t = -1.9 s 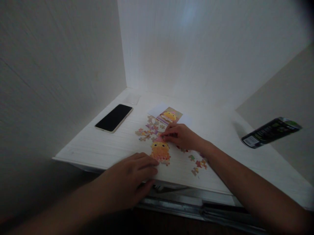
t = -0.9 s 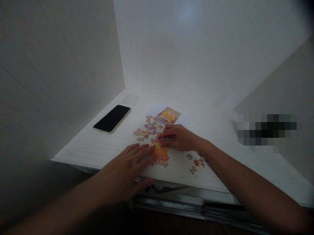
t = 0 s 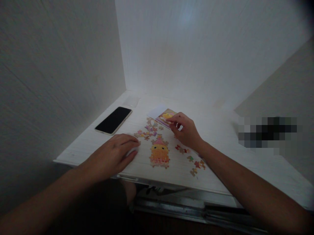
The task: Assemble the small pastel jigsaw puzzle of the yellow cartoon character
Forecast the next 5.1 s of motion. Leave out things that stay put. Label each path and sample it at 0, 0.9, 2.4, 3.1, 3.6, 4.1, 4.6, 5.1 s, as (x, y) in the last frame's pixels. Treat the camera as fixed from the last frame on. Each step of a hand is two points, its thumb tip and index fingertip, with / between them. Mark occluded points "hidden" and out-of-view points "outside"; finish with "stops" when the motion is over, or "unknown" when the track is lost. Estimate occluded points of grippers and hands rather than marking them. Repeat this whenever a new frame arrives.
pink and tan puzzle piece: hidden hidden hidden (140, 148) (141, 150) (141, 151) (159, 164) (159, 165)
left hand: (137, 152)/(142, 147) (135, 147)/(138, 146) (147, 168)/(152, 150) (142, 153)/(145, 144) (142, 154)/(146, 137) (142, 153)/(144, 140) (158, 168)/(162, 170) (158, 169)/(160, 168)
right hand: (172, 124)/(166, 122) (174, 124)/(166, 122) (176, 120)/(173, 117) (161, 156)/(153, 145) (161, 155)/(154, 144) (160, 152)/(155, 143) stops

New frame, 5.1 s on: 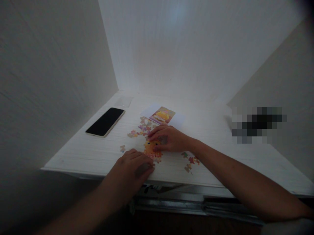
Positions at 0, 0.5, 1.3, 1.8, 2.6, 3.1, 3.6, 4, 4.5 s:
left hand: (152, 169)/(153, 167) (151, 166)/(152, 162) (153, 167)/(155, 162) (152, 166)/(151, 165) (132, 158)/(135, 146) (126, 154)/(129, 150) (127, 153)/(132, 146) (125, 152)/(130, 143) (127, 146)/(127, 145)
right hand: (154, 151)/(148, 143) (154, 150)/(149, 143) (154, 150)/(148, 143) (154, 150)/(148, 143) (154, 139)/(151, 136) (157, 133)/(153, 130) (157, 133)/(153, 131) (160, 128)/(156, 127) (163, 123)/(159, 120)

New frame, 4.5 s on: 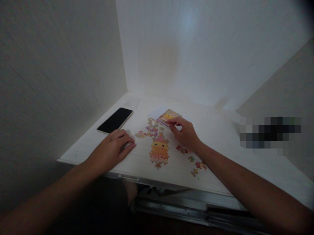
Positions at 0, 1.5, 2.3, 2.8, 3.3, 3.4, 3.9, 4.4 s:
picture card of yellow character: (168, 117) (168, 117) (168, 117) (168, 117) (170, 117) (171, 117) (175, 114) (174, 114)
left hand: (135, 146)/(135, 144) (137, 142)/(140, 138) (138, 143)/(143, 138) (139, 145)/(141, 139) (144, 150)/(147, 135) (144, 149)/(146, 136) (141, 145)/(143, 136) (147, 129)/(151, 126)
right hand: (171, 126)/(167, 123) (168, 129)/(164, 125) (178, 122)/(175, 122) (181, 127)/(185, 129) (171, 129)/(169, 126) (173, 127)/(171, 125) (176, 123)/(175, 123) (176, 121)/(176, 118)

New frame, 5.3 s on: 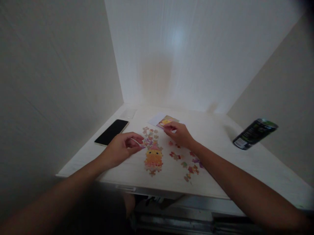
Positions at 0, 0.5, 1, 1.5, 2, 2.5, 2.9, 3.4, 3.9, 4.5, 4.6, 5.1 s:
purple puzzle piece: (144, 144) (148, 149) (154, 146) (164, 144) (164, 144) (164, 144) (164, 144) (164, 144) (164, 144) hidden hidden hidden
red and brown puzzle piece: (178, 146) (178, 146) (178, 146) (178, 146) (178, 146) (178, 146) (178, 146) (177, 144) (169, 143) (153, 153) stops
left hand: (145, 148)/(143, 143) (150, 158)/(149, 147) (135, 159)/(140, 150) (128, 155)/(131, 154) (130, 153)/(133, 155) (134, 154)/(136, 154) (134, 154)/(136, 153) (134, 154)/(136, 153) (134, 154)/(136, 153) (150, 162)/(154, 157) (152, 162)/(153, 158) (148, 159)/(152, 157)
right hand: (165, 130)/(164, 128) (150, 160)/(149, 157) (154, 149)/(154, 147) (166, 143)/(165, 144) (170, 130)/(166, 129) (172, 139)/(172, 139) (178, 144)/(175, 142) (179, 150)/(176, 145) (169, 143)/(168, 143) (155, 156)/(151, 153) stops

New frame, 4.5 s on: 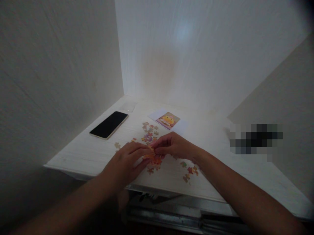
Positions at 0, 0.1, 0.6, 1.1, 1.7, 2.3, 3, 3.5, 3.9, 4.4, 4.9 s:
red and brown puzzle piece: (153, 150) (152, 150) (151, 151) (151, 151) (157, 165) (155, 167) (155, 167) (156, 168) stops
left hand: (149, 159)/(153, 154) (151, 159)/(153, 155) (147, 155)/(152, 154) (148, 154)/(152, 153) (149, 171)/(159, 166) (149, 171)/(159, 166) (149, 172)/(159, 168) (149, 171)/(158, 168) (150, 171)/(156, 165) (151, 170)/(154, 160) (119, 143)/(121, 143)
right hand: (155, 154)/(151, 149) (154, 155)/(150, 149) (155, 155)/(150, 150) (154, 155)/(150, 152) (161, 169)/(158, 167) (157, 169)/(159, 169) (158, 169)/(157, 168) (156, 170)/(159, 164) (155, 164)/(158, 158) (155, 145)/(160, 145) (163, 130)/(171, 137)

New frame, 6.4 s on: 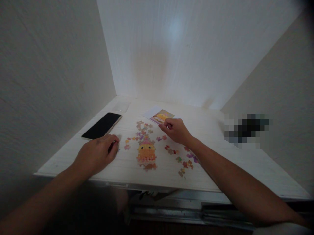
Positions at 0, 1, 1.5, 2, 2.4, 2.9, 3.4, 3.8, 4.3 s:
red and orange puzzle piece: (190, 164) (190, 164) (190, 164) (190, 164) (190, 164) (188, 157) (180, 148) (175, 146) (170, 146)
left hand: (118, 145)/(118, 144) (117, 145)/(118, 144) (119, 144)/(119, 144) (121, 143)/(121, 144) (122, 144)/(121, 143) (135, 155)/(138, 153) (131, 151)/(133, 149) stops
right hand: (160, 125)/(167, 131) (160, 126)/(166, 132) (169, 142)/(172, 141) (189, 153)/(187, 145) (185, 150)/(183, 145) (188, 160)/(184, 149) (181, 154)/(176, 149) (174, 150)/(170, 146) (172, 151)/(171, 146)

